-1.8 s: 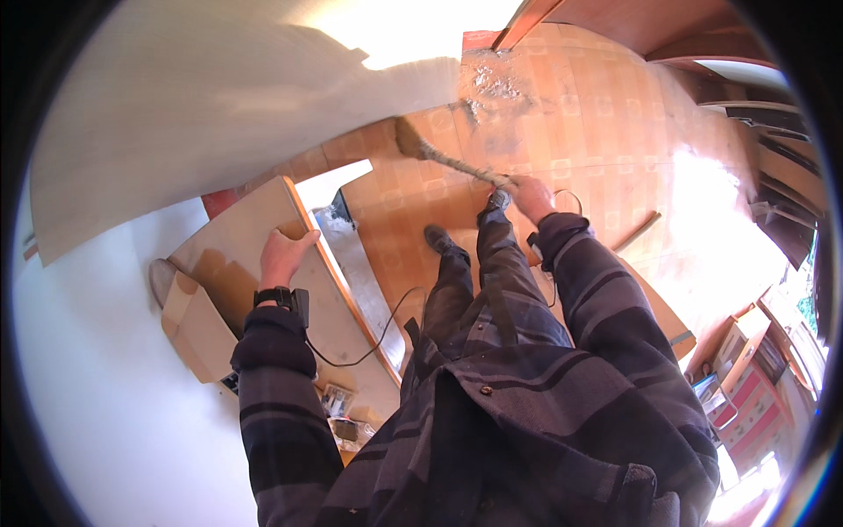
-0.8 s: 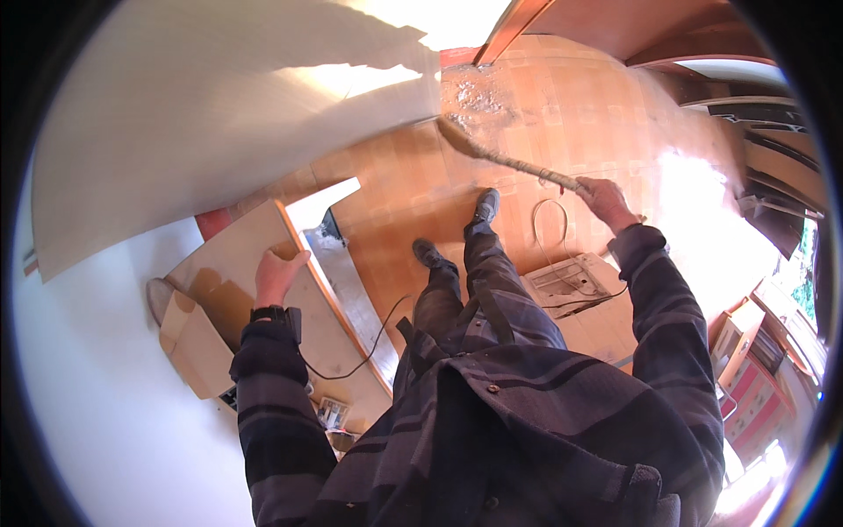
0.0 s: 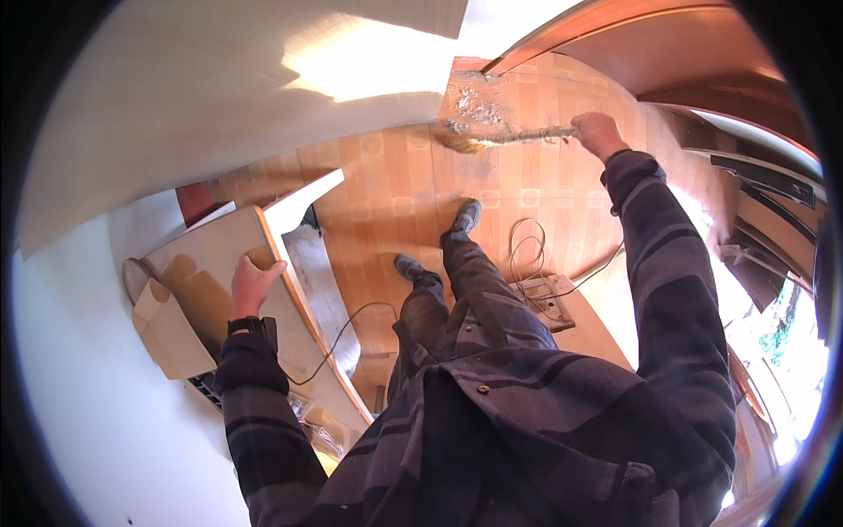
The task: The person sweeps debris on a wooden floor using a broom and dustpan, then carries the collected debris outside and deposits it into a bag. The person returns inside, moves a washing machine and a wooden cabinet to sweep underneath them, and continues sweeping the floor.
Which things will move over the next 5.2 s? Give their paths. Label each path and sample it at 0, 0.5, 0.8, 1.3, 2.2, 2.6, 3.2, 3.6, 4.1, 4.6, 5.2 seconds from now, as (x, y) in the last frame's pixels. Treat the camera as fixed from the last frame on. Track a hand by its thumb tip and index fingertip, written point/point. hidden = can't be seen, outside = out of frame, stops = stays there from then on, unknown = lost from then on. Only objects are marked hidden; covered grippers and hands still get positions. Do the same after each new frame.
straw broom: (507, 137) (511, 103) (521, 127) (477, 192) (519, 203) (539, 153) (548, 203) (612, 228) (601, 171) (653, 168) (597, 91)
left hand: (283, 263)/(259, 257) (284, 266)/(257, 260) (284, 264)/(256, 260) (282, 264)/(256, 257) (283, 260)/(257, 255) (280, 262)/(263, 257) (270, 252)/(249, 266) (329, 209)/(309, 232) (406, 192)/(381, 210) (406, 252)/(387, 277) (388, 302)/(381, 328)
right hand: (575, 131)/(578, 129) (586, 112)/(589, 109) (597, 160)/(601, 159) (549, 219)/(555, 222) (586, 239)/(588, 238) (600, 171)/(598, 171) (568, 278)/(571, 289) (595, 272)/(589, 276) (602, 226)/(594, 230) (644, 198)/(638, 203) (606, 143)/(604, 141)

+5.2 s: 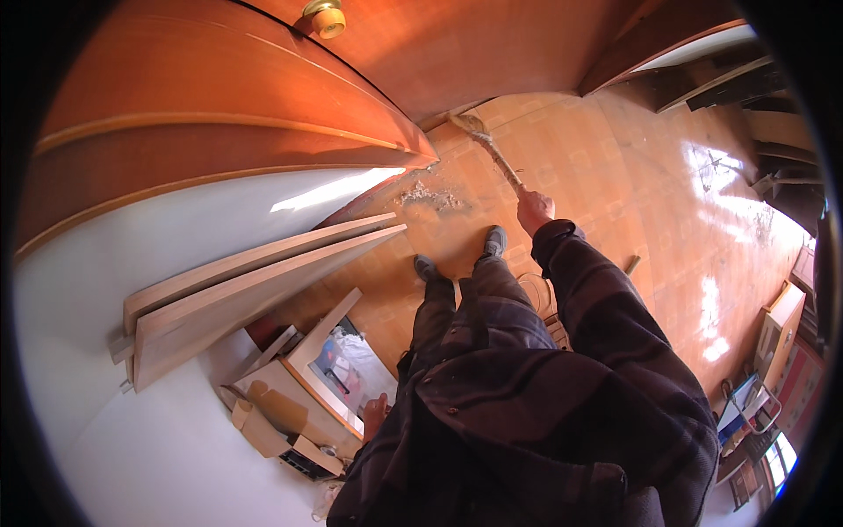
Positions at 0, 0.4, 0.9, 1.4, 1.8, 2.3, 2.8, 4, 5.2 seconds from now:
straw broom: (493, 150) (481, 186) (459, 224) (494, 211) (431, 232) (495, 251) (429, 247) (509, 157) (517, 247)
left hand: (383, 394)/(388, 410) (373, 385)/(376, 397) (352, 378)/(352, 386) (348, 382)/(349, 391) (351, 375)/(352, 382) (334, 357)/(335, 367) (337, 363)/(338, 372) (351, 385)/(356, 395) (347, 321)/(345, 332)
right hand: (522, 199)/(524, 194) (520, 231)/(522, 226) (507, 289)/(509, 275) (506, 252)/(514, 256) (469, 281)/(474, 276) (502, 293)/(508, 298) (440, 279)/(444, 291) (526, 197)/(529, 198) (528, 290)/(531, 296)

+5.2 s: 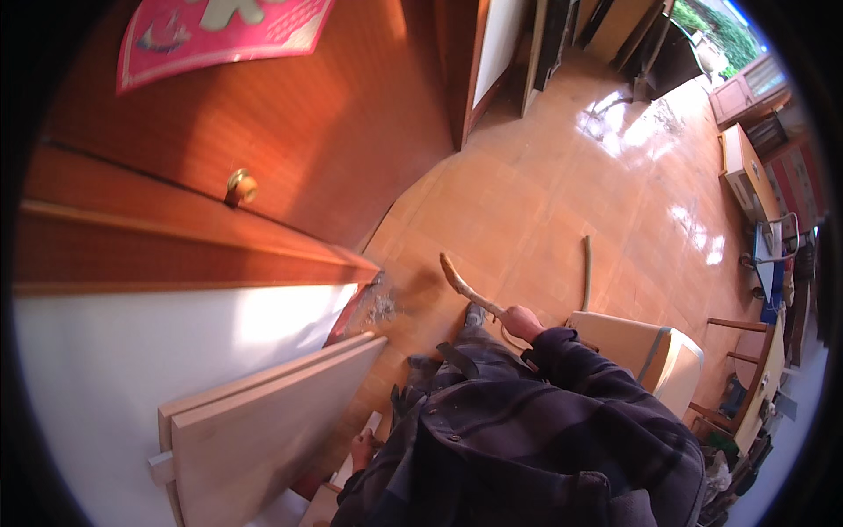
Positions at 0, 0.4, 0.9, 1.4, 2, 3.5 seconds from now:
straw broom: (469, 292) (529, 282) (537, 307) (570, 241) (637, 186) (671, 163)
left hand: (368, 427)/(372, 439) (382, 379)/(374, 389) (404, 265)/(393, 275) (489, 121)/(479, 126) (537, 121)/(526, 125) (654, 70)/(646, 67)
right hand: (498, 318)/(506, 322) (550, 323)/(554, 335) (546, 363)/(548, 369) (555, 312)/(550, 322) (639, 226)/(640, 235) (674, 163)/(669, 172)

